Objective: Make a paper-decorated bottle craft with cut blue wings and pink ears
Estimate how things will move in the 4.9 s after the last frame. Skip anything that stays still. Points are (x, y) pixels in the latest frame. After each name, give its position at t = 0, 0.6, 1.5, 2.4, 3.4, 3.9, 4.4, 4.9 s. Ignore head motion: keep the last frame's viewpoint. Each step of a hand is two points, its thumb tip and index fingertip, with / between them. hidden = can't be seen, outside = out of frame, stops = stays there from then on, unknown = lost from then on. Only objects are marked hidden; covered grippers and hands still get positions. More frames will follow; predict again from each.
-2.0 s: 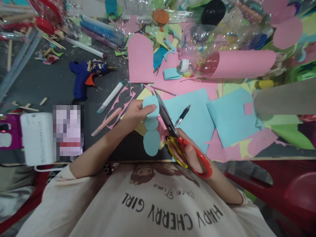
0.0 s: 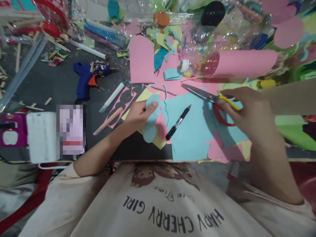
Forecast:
blue three-lobed paper cutout: (151, 118) (162, 114) (177, 101) (176, 100) stops
blue hot glue gun: (89, 75) (89, 75) (86, 65) (141, 91) (144, 99) (144, 102) stops
left hand: (158, 103)/(147, 117) (166, 115)/(154, 120) (92, 79)/(75, 71) (146, 106)/(135, 96) unknown
right hand: (218, 100)/(218, 96) (165, 115)/(170, 121) (182, 98)/(179, 102) (183, 93)/(181, 104) (180, 93)/(185, 105) stops

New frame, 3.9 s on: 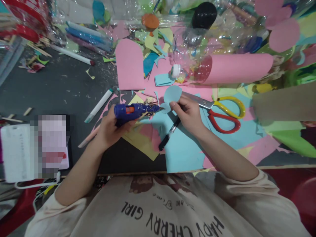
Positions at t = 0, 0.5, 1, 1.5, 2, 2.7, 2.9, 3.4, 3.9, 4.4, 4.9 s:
blue three-lobed paper cutout: (165, 108) (165, 109) (167, 107) (164, 109) (167, 107) (173, 107) (173, 108) (170, 109) (155, 102) (152, 100) (149, 98)
blue hot glue gun: (133, 112) (132, 113) (134, 114) (132, 113) (133, 113) (62, 82) (75, 87) (78, 91) stops
clear bottle wrapped in pink paper: (222, 69) (222, 69) (222, 69) (222, 69) (222, 69) (222, 69) (222, 69) (222, 69) (222, 69) (217, 68) (223, 78)
left hand: (132, 121)/(128, 118) (133, 121)/(128, 117) (134, 122)/(128, 116) (133, 124)/(128, 112) (134, 123)/(127, 113) (75, 87)/(66, 86) (77, 89)/(67, 87) (161, 122)/(161, 96) (154, 114)/(157, 97) (154, 112)/(152, 93) (151, 109)/(147, 89)
right hand: (170, 101)/(178, 113) (170, 103)/(178, 114) (171, 101)/(180, 113) (169, 104)/(177, 115) (171, 101)/(178, 114) (179, 98)/(181, 109) (179, 98)/(182, 110) (178, 103)/(176, 113) (191, 90)/(181, 92) (193, 87)/(200, 59) (196, 94)/(208, 66)

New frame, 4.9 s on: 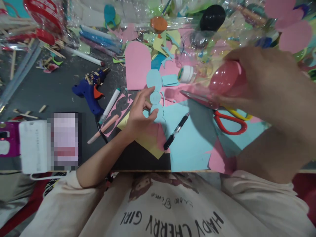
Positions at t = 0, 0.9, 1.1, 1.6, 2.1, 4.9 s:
clear bottle wrapped in pink paper: (231, 79) (207, 104) (207, 104) (209, 106) (213, 102) (203, 100)
left hand: (157, 108)/(154, 89) (162, 115)/(160, 93) (163, 115)/(162, 94) (162, 116)/(164, 94) (145, 108)/(162, 100) (132, 107)/(150, 91)
right hand: (203, 94)/(216, 66) (197, 109)/(188, 96) (196, 110)/(189, 98) (186, 110)/(182, 100) (195, 113)/(198, 91) (183, 113)/(184, 93)

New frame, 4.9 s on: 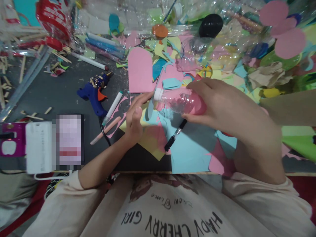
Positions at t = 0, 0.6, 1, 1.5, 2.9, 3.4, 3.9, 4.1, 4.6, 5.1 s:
blue three-lobed paper cutout: (153, 100) (152, 100) (141, 119) (141, 122) (154, 92) (150, 91) (143, 97) (140, 100) (131, 82) (135, 103)
clear bottle wrapped in pink paper: (202, 103) (201, 100) (181, 121) (181, 121) (181, 109) (179, 110) (178, 111) (180, 106) (174, 98) (197, 46)
left hand: (134, 109)/(152, 94) (135, 106)/(151, 93) (122, 101)/(145, 79) (121, 103)/(157, 93) (145, 122)/(145, 90) (134, 111)/(144, 85) (148, 107)/(150, 91) (149, 104)/(142, 86) (131, 90)/(125, 83) (148, 107)/(133, 84)
right hand: (184, 114)/(185, 95) (182, 112)/(182, 93) (174, 128)/(170, 116) (174, 127)/(169, 114) (172, 119)/(170, 103) (169, 121)/(168, 104) (169, 120)/(168, 104) (171, 119)/(168, 94) (181, 112)/(178, 94) (201, 63)/(219, 22)

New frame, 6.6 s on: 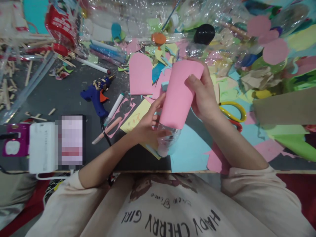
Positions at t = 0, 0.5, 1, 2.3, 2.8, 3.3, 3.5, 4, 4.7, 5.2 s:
blue three-lobed paper cutout: hidden (166, 158) (166, 157) (167, 155) (166, 144) (170, 151) (170, 152) (169, 150) (161, 136) (163, 139)
clear bottle wrapped in pink paper: (177, 102) (174, 105) (173, 105) (174, 105) (163, 92) (171, 105) (171, 105) (170, 104) (155, 90) (162, 99)
left hand: (171, 137)/(165, 94) (169, 137)/(165, 92) (165, 128)/(163, 89) (171, 136)/(166, 92) (163, 116)/(148, 82) (171, 131)/(159, 90) (171, 132)/(159, 91) (169, 130)/(158, 89) (158, 115)/(144, 82) (164, 120)/(151, 90)
right hand: (165, 92)/(167, 65) (169, 86)/(166, 72) (188, 78)/(179, 76) (187, 77)/(178, 75) (196, 74)/(175, 73) (181, 82)/(174, 69) (181, 82)/(175, 72) (188, 77)/(176, 70) (173, 95)/(164, 93) (186, 81)/(182, 77)

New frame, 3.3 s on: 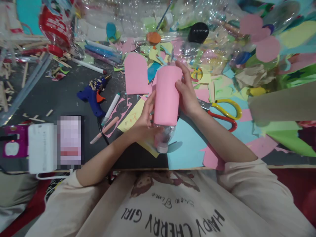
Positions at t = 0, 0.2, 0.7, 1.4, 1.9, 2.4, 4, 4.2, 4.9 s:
blue three-lobed paper cutout: (165, 149) (166, 149) (164, 148) (156, 135) (159, 137) (162, 138) (156, 138) stops
blue hot glue gun: (93, 95) (93, 95) (93, 95) (93, 95) (93, 95) (93, 95) (90, 72) (113, 68) (123, 72)
clear bottle wrapped in pink paper: (166, 104) (167, 104) (165, 103) (151, 90) (158, 98) (158, 101) (154, 100) stops
small folded blue paper rectangle: hidden hidden hidden hidden (176, 72) (162, 100) (152, 108) stops
left hand: (165, 130)/(155, 89) (166, 131)/(155, 91) (164, 129)/(153, 88) (153, 114)/(140, 82) (160, 118)/(146, 90) (158, 116)/(149, 92) (104, 93)/(66, 58) (128, 91)/(90, 41) (129, 93)/(104, 48)
right hand: (175, 81)/(169, 68) (175, 81)/(170, 71) (182, 76)/(171, 69) (169, 94)/(161, 92) (180, 80)/(177, 76) (171, 99)/(164, 103) (158, 116)/(149, 114) (158, 116)/(150, 114) (157, 116)/(148, 116)

